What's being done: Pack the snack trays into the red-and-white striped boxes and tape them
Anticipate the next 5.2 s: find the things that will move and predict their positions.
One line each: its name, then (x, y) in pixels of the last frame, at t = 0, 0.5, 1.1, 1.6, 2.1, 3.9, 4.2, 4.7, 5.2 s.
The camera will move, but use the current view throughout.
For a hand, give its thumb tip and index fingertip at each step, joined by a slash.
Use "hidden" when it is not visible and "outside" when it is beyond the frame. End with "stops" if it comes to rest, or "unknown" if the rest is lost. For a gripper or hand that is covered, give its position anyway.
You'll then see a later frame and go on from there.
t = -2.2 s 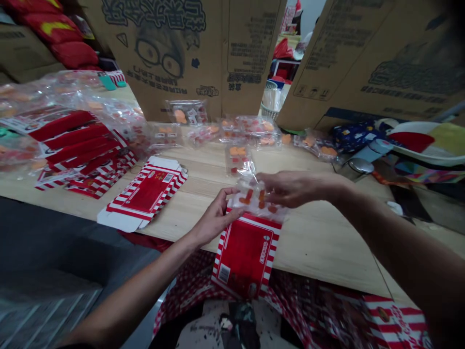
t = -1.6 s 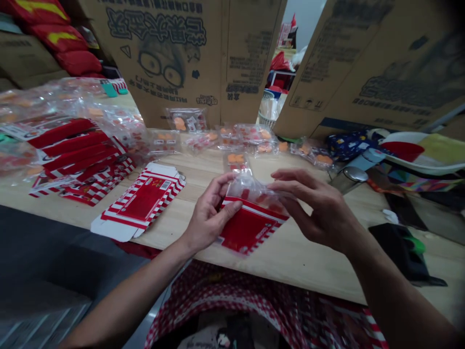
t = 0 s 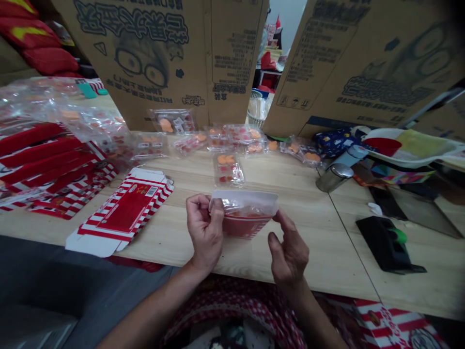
red-and-white striped box: (243, 219) (241, 219) (242, 221) (244, 222) (244, 220) (278, 224) (277, 222) (279, 224) (267, 218)
black tape dispenser: (387, 244) (387, 244) (387, 244) (387, 244) (387, 244) (351, 222) (356, 221) (352, 224) (352, 224)
left hand: (220, 200)/(210, 206) (220, 207)/(219, 197) (235, 219)/(234, 205) (234, 213)/(238, 207) (231, 209)/(239, 198) (269, 212)/(277, 207) (269, 216)/(280, 212) (269, 218)/(273, 219) (260, 225)/(267, 213)
right hand: (276, 234)/(280, 210) (274, 218)/(263, 209) (272, 224)/(257, 208) (272, 216)/(260, 211) (275, 216)/(268, 213) (348, 225)/(344, 228) (358, 232)/(363, 234) (347, 238)/(350, 248) (267, 218)/(280, 192)

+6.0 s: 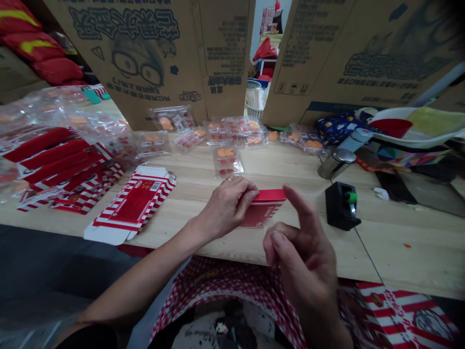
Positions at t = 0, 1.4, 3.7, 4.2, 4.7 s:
red-and-white striped box: (262, 207) (261, 200) (13, 126) (32, 140) (32, 140)
left hand: (256, 196)/(258, 199) (250, 208)/(259, 201) (15, 131)/(26, 120) (135, 206)/(108, 197) (132, 206)/(117, 198)
right hand: (272, 221)/(281, 186) (260, 200)/(269, 181) unknown

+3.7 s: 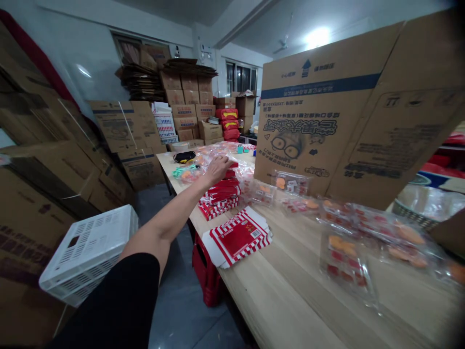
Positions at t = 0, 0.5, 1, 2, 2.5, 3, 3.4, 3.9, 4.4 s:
red-and-white striped box: (237, 238) (243, 236) (252, 238) outside outside outside outside outside outside
left hand: (229, 168)/(234, 164) (243, 236)/(231, 216) (246, 237)/(240, 224) outside (376, 324)/(378, 309) (384, 342)/(382, 294) (353, 346)/(364, 298) (343, 331)/(374, 312) (347, 331)/(383, 347)

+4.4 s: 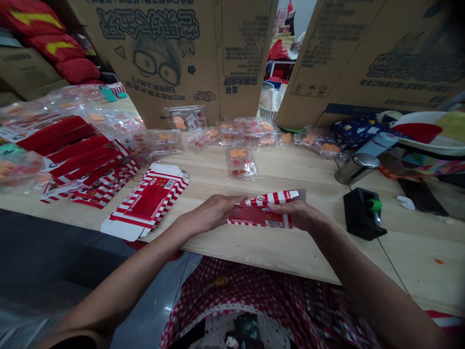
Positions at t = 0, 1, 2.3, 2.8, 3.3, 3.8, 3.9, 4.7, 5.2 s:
red-and-white striped box: (263, 210) (264, 202) (248, 246) (250, 247) (241, 265) (304, 197) (312, 205) (303, 198) (302, 191)
left hand: (238, 209)/(254, 202) (263, 217)/(258, 231) (246, 206)/(251, 204) (252, 200)/(253, 199) (235, 218)/(240, 220) (293, 204)/(300, 196) (296, 204)/(304, 200) (292, 200)/(299, 196) (289, 201)/(291, 203)
right hand: (266, 206)/(260, 207) (285, 183)/(278, 188) (270, 211)/(268, 212) (271, 207)/(276, 211) (266, 230)/(263, 231) (351, 206)/(357, 184) (387, 206)/(387, 200) (385, 215)/(382, 215) (369, 227)/(374, 233)

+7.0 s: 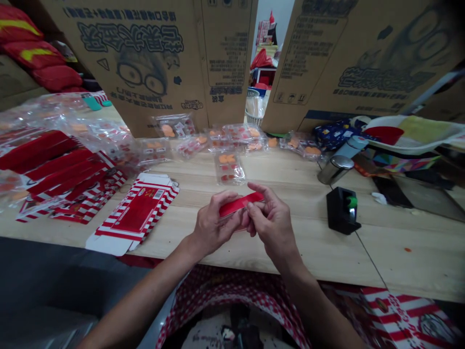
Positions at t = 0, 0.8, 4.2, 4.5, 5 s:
red-and-white striped box: (241, 207) (223, 197) hidden (216, 219) (229, 244)
clear wrapped snack tray: (242, 133) (242, 133) (245, 120) (272, 117) (289, 210)
left hand: (239, 213)/(235, 194) (199, 184)/(192, 180) unknown
right hand: (246, 202)/(246, 187) (269, 220)/(273, 201) (242, 116)/(242, 118) (281, 107)/(275, 106) (272, 188)/(279, 180)

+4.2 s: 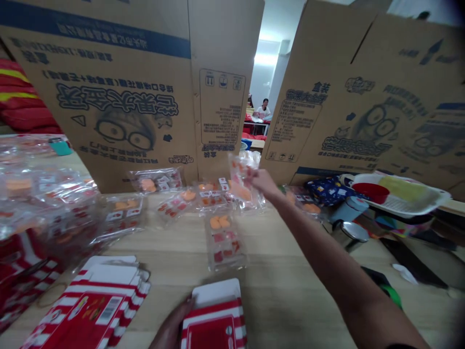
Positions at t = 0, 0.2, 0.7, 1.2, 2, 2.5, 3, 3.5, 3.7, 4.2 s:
clear wrapped snack tray: (243, 180) (297, 199) outside outside hidden hidden hidden hidden hidden hidden
right hand: (242, 179)/(241, 179) (296, 185)/(284, 179) (294, 286)/(298, 266) (313, 293)/(320, 302) (333, 317)/(328, 290) outside/(315, 305) outside/(322, 306) outside outside outside

